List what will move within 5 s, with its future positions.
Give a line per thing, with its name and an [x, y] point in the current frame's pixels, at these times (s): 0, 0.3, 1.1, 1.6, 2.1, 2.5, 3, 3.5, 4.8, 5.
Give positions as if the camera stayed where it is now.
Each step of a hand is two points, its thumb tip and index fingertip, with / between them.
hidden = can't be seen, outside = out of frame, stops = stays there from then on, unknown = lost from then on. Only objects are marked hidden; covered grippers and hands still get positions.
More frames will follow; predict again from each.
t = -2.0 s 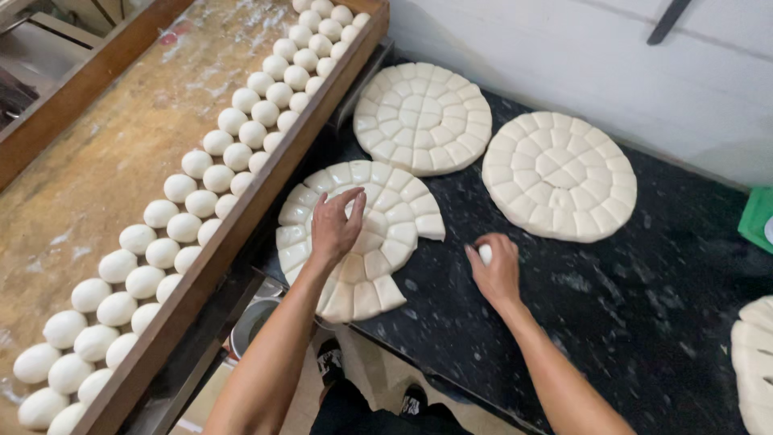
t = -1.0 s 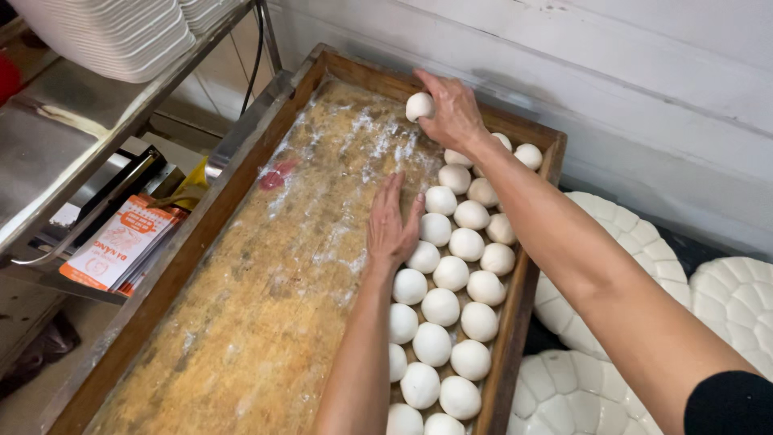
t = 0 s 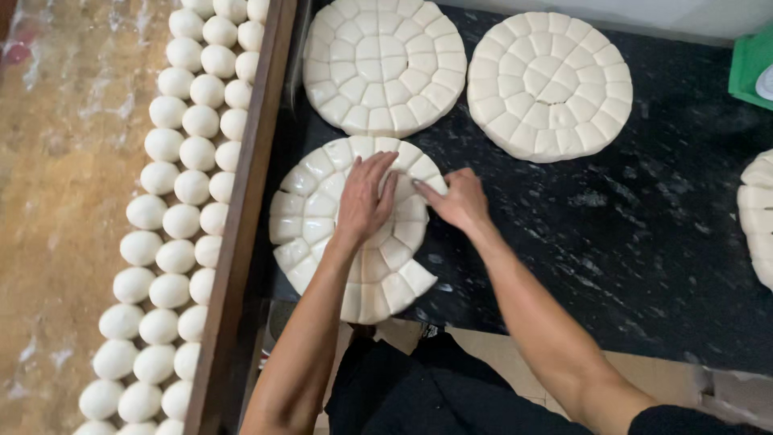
white dough ball: [434, 186] [462, 210] [493, 247] [512, 269] [493, 254] [473, 215] [474, 224] [492, 230] outside outside
left hand: [392, 172]/[388, 145] [414, 200]/[396, 168] [441, 219]/[420, 185] [435, 224]/[417, 193] [421, 215]/[406, 184] [426, 214]/[409, 186] [429, 216]/[411, 186] [428, 218]/[412, 191] [289, 114]/[264, 71] [284, 111]/[265, 71]
right hand: [422, 181]/[445, 182] [447, 207]/[456, 204] [432, 153]/[451, 154] [497, 269]/[501, 259] [476, 257]/[482, 247] [449, 221]/[463, 211] [454, 231]/[464, 219] [472, 235]/[479, 225] [177, 10]/outside [175, 10]/outside

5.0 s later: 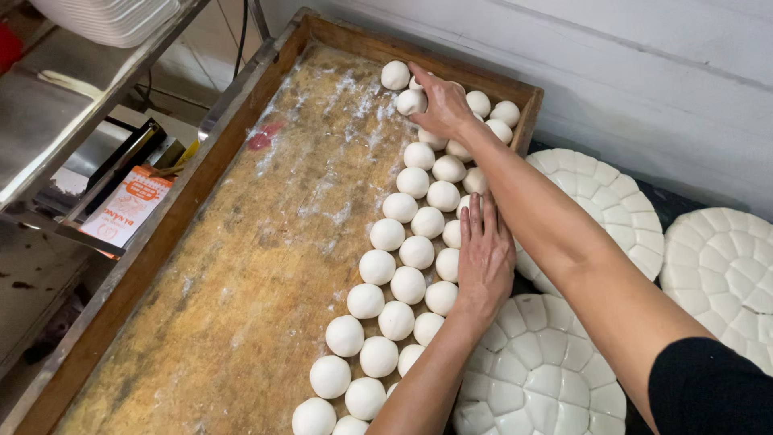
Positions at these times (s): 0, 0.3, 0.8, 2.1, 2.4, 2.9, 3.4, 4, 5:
white dough ball: [641, 364] [641, 364] [615, 334] [713, 395] outside [735, 431] outside [707, 385] [703, 359]
left hand: [500, 239]/[499, 198] [508, 255]/[516, 211] [579, 341]/[583, 307] [603, 358]/[595, 328] [604, 357]/[594, 326] [605, 360]/[593, 329] [607, 368]/[596, 338] [596, 361]/[582, 329] [602, 353]/[592, 329]
right hand: [414, 111]/[414, 58] [568, 193]/[572, 174] [579, 328]/[599, 323] [659, 367]/[683, 367] [705, 409]/[721, 413] [697, 410]/[711, 409] [677, 429]/[691, 426] [678, 358]/[693, 366] [675, 341]/[691, 348]

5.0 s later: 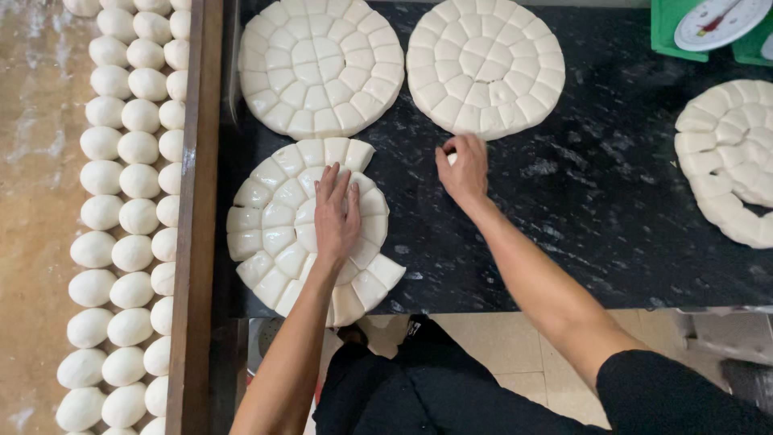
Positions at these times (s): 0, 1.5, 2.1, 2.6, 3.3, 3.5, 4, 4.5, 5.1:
white dough ball: [452, 158] [71, 31] stops
white dough ball: [358, 155] hidden [346, 155] [464, 196] [459, 161] [438, 231] [433, 214] [425, 209] [437, 231]
left hand: [355, 186]/[349, 170] [140, 94]/[119, 77] [332, 181]/[307, 148] [350, 188]/[334, 159] [353, 189]/[342, 163] [352, 189]/[342, 164] [354, 188]/[348, 166] [354, 186]/[346, 166] [352, 189]/[336, 162]
right hand: [433, 154]/[443, 154] [199, 35]/[196, 12] [334, 166]/[357, 153] [450, 200]/[456, 190] [432, 157]/[455, 149] [425, 236]/[431, 228] [414, 224]/[425, 212] [408, 219]/[418, 207] [423, 235]/[429, 225]

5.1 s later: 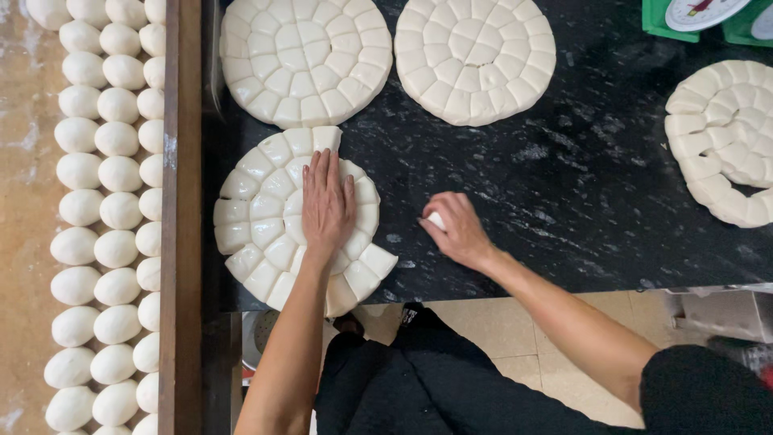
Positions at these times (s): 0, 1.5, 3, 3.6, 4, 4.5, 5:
white dough ball: [436, 220] [502, 211] [89, 51] [8, 41] stops
white dough ball: [378, 260] [378, 260] [378, 260] [378, 260] [378, 260] [368, 251] [520, 196]
left hand: [349, 179]/[332, 151] [412, 182]/[410, 166] [102, 117]/[89, 106] [111, 118]/[80, 102] [244, 160]/[229, 133] [328, 223]/[318, 203] [411, 224]/[408, 197]
right hand: [421, 224]/[427, 214] [488, 207]/[498, 201] [101, 79]/[69, 26] [140, 47]/[129, 15] [359, 185]/[363, 188] [358, 264]/[371, 250] [506, 188]/[519, 186]

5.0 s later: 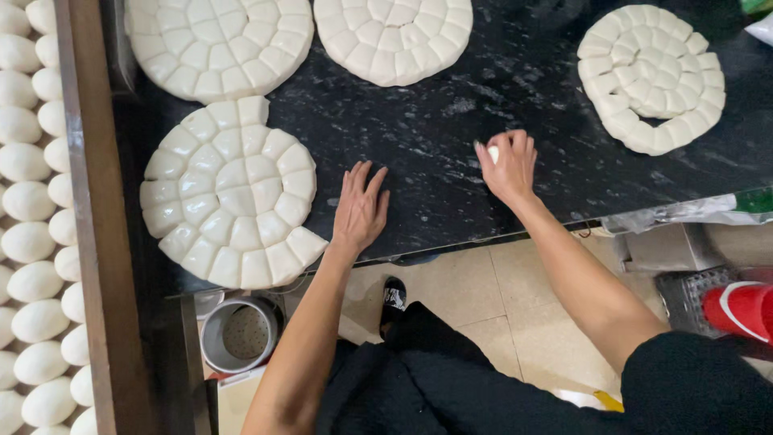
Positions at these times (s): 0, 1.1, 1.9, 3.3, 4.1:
white dough ball: [493, 153] [490, 136] [478, 181] [532, 140] outside
left hand: [387, 191]/[381, 164] [396, 187]/[389, 164] [394, 188]/[387, 166] [191, 132]/[162, 113] [68, 164]/[0, 151]
right hand: [479, 148]/[491, 144] [469, 124]/[486, 125] [463, 182]/[472, 174] [519, 153]/[535, 129] outside

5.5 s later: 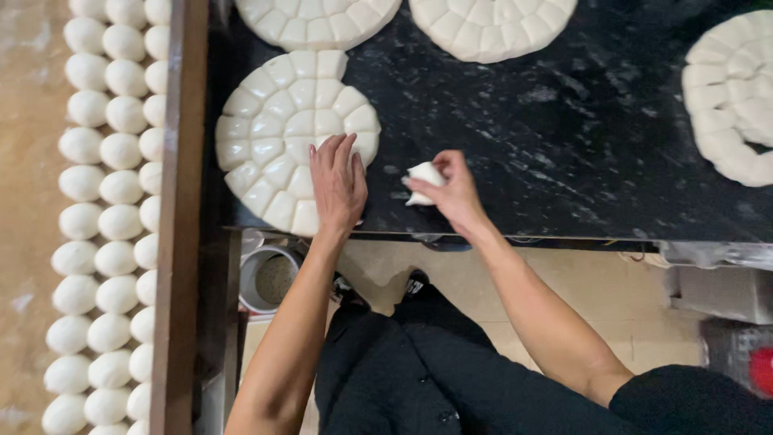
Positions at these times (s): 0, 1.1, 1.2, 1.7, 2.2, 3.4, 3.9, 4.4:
white dough ball: [424, 182] [520, 150] [526, 188] [525, 176] [535, 163] [450, 103] [29, 9] [39, 23]
left hand: [358, 158]/[354, 135] [443, 160]/[439, 139] [442, 160]/[439, 139] [441, 158]/[439, 139] [440, 157]/[437, 139] [160, 76]/[137, 60] [139, 94]/[108, 81] [158, 85]/[126, 70]
right hand: [410, 180]/[431, 161] [494, 150]/[510, 148] [509, 183]/[518, 178] [508, 177]/[517, 170] [520, 161]/[531, 155] [450, 120]/[456, 92] [87, 30]/outside [274, 32]/[273, 12]

